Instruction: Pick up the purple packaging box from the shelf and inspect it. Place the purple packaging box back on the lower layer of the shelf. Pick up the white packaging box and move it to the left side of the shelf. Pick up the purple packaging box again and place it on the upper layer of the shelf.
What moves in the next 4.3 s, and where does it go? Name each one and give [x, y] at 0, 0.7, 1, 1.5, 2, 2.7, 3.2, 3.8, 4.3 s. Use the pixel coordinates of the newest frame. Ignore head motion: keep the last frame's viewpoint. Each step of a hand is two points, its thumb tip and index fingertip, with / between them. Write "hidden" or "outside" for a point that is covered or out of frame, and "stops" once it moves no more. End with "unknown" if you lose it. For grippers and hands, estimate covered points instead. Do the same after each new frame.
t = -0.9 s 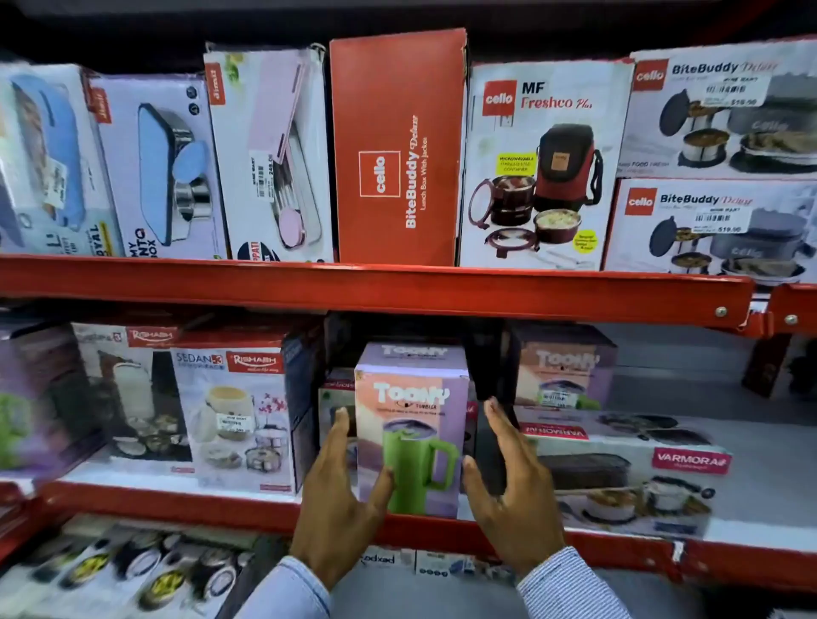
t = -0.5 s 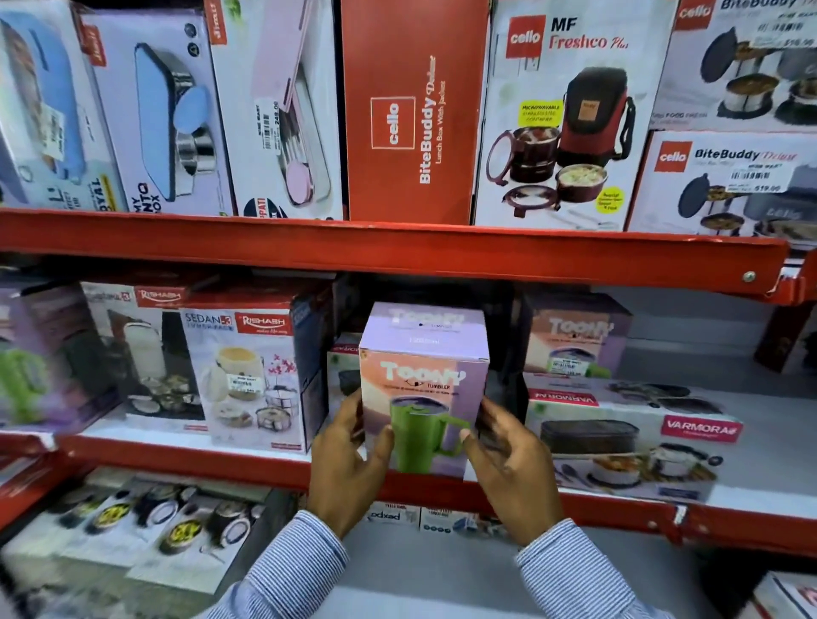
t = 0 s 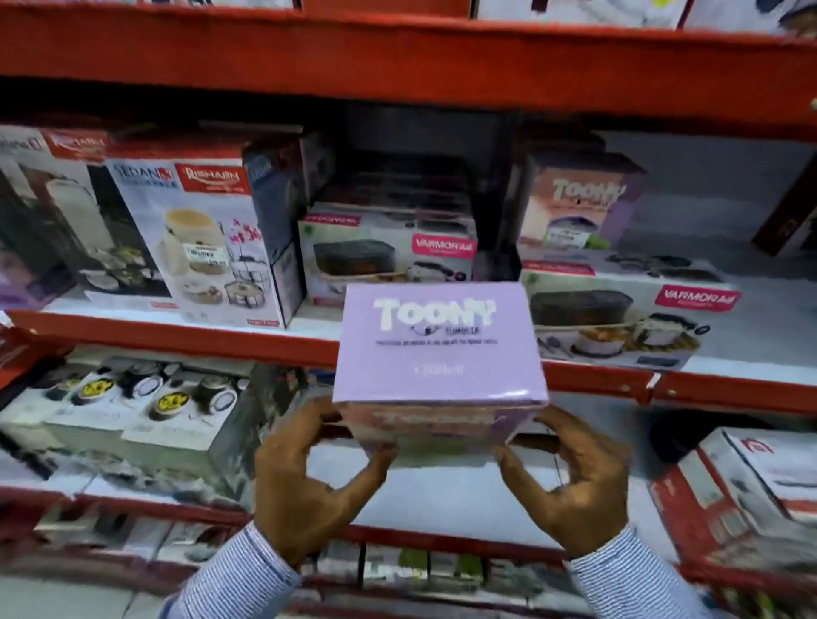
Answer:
purple Toony tumbler box: [438, 370] [433, 466] [439, 451] [439, 451] [439, 451] [439, 451] [439, 451] [439, 451] [436, 467]
white Varmora lunch box carton: [625, 310] [625, 310] [625, 310] [625, 310] [632, 284] [410, 276] [379, 292] stops
left hand: [388, 445]/[364, 418] [397, 507]/[393, 473] [413, 453]/[403, 401] [551, 354]/[506, 281] [550, 312]/[514, 255] [327, 305]/[305, 272] [301, 315]/[287, 287] [292, 349]/[268, 317] [409, 505]/[399, 453]
right hand: [509, 436]/[520, 400] [462, 503]/[472, 472] [528, 452]/[539, 413] [664, 341]/[746, 311] [731, 326]/[736, 302] [510, 313]/[517, 283] [469, 330]/[478, 302] [515, 353]/[516, 335] [472, 505]/[468, 462]

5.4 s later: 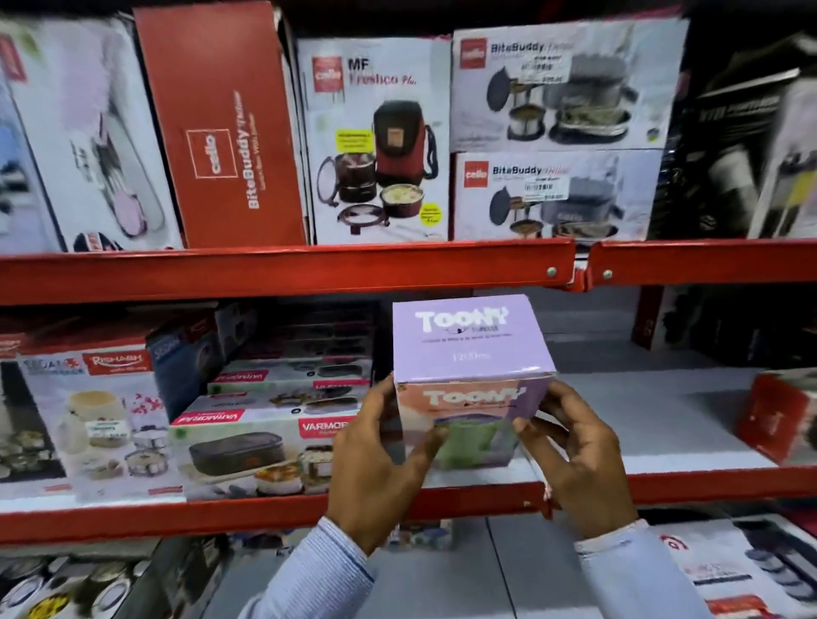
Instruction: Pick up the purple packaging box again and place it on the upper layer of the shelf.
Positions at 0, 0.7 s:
purple Toony tumbler box: [470, 380] [466, 408]
left hand: [448, 429]/[414, 379] [452, 413]/[429, 386]
right hand: [520, 423]/[523, 380] [508, 405]/[508, 378]

